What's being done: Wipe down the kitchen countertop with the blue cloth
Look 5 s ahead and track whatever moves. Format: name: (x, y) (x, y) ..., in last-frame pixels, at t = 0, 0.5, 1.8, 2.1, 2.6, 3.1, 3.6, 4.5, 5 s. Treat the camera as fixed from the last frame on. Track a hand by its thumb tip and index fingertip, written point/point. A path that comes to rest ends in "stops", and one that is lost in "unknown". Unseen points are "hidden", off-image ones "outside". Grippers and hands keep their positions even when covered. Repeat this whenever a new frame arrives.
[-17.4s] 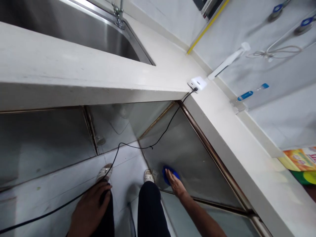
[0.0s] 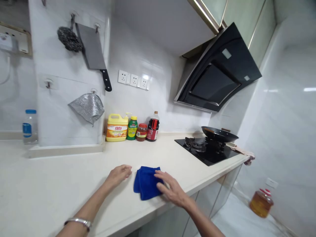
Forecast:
blue cloth: (148, 182) (149, 184) (140, 178) (137, 189) (134, 195) (135, 196) (135, 195) (134, 194) (136, 184)
left hand: (132, 166)/(132, 168) (139, 169)/(141, 166) (124, 196)/(133, 190) (121, 189)/(126, 188) (124, 167)/(126, 167) (123, 166)/(125, 162) (134, 172)/(125, 183) (130, 171)/(124, 177) (131, 173)/(133, 165)
right hand: (158, 186)/(153, 175) (147, 177)/(144, 170) (154, 191)/(147, 187) (155, 178)/(149, 181) (133, 167)/(129, 161) (130, 169)/(127, 165) (133, 164)/(131, 162) (139, 158)/(141, 160) (142, 156)/(143, 155)

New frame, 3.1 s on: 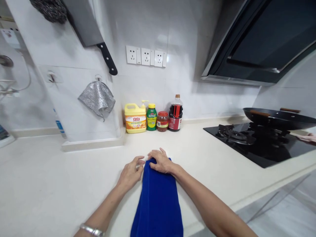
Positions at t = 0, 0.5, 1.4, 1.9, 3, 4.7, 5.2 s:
blue cloth: (158, 201) (158, 203) (157, 200) (158, 186) (151, 190) (247, 160) (203, 176)
left hand: (142, 165)/(144, 158) (154, 175)/(144, 188) (149, 174)/(144, 179) (152, 174)/(154, 162) (141, 166)/(143, 164) (138, 172)/(144, 166) (144, 167)/(144, 156)
right hand: (151, 166)/(147, 162) (153, 161)/(151, 158) (160, 154)/(163, 155) (163, 151)/(164, 150) (148, 180)/(151, 180) (242, 160)/(244, 154) (197, 179)/(198, 164)

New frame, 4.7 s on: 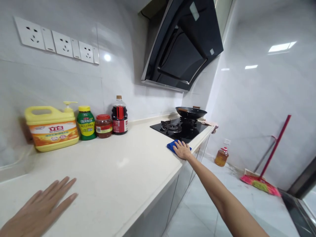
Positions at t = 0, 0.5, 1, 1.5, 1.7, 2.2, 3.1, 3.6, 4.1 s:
blue cloth: (177, 146) (144, 171) (118, 214) (168, 156) (158, 153) (106, 198) (152, 154) (135, 147) (89, 190)
left hand: (61, 208)/(76, 193) (70, 194)/(73, 179) (65, 202)/(73, 185) (71, 198)/(75, 180) (73, 197)/(75, 180) (69, 195)/(73, 181) (72, 197)/(75, 181) (74, 196)/(75, 183) (68, 189)/(75, 171)
right hand: (174, 147)/(175, 142) (138, 176)/(141, 163) (118, 227)/(107, 206) (170, 158)/(164, 151) (156, 154)/(155, 148) (104, 210)/(94, 194) (143, 156)/(146, 148) (123, 149)/(131, 142) (48, 229)/(62, 194)

